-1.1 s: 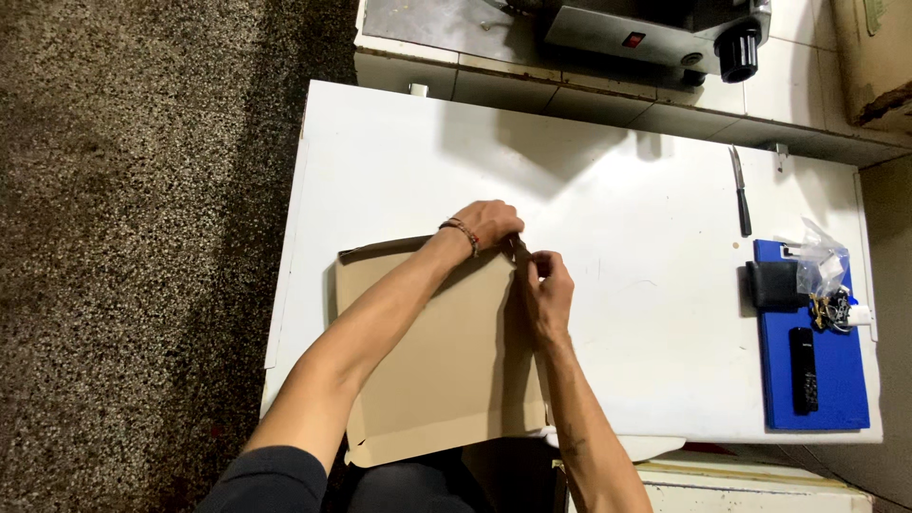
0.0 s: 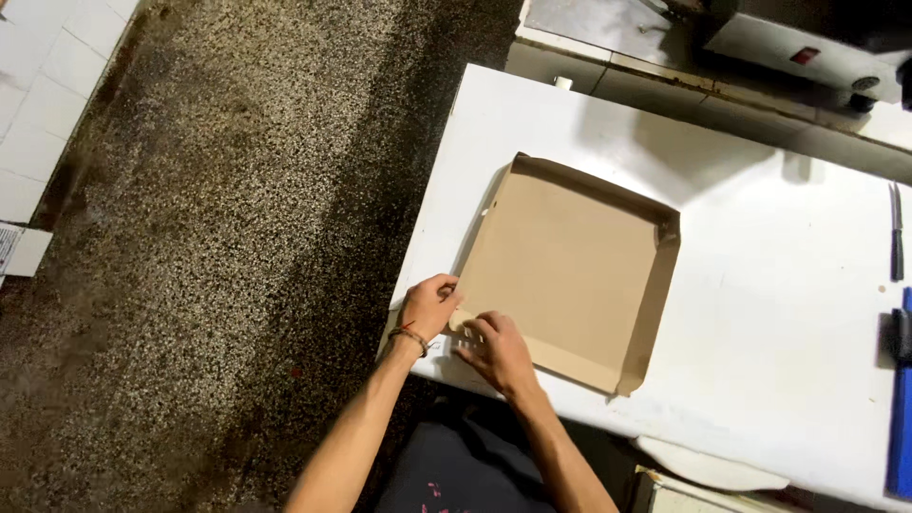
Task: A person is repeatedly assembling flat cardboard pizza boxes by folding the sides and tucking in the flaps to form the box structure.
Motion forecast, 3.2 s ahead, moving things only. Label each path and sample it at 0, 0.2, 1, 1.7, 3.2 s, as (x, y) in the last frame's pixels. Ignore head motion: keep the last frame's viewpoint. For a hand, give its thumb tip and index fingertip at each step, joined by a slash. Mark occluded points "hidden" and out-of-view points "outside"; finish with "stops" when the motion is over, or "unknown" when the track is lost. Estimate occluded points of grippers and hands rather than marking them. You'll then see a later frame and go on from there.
brown cardboard pizza box: (566, 274) (567, 274) (581, 272) (587, 267) (599, 311)
left hand: (466, 295)/(460, 283) (461, 296)/(461, 288) (482, 314)/(488, 306) (501, 314)/(492, 315) (497, 328)/(486, 326)
right hand: (461, 350)/(466, 328) (461, 340)/(464, 329) (504, 333)/(502, 331) (508, 339)/(511, 342) (489, 344)/(496, 355)

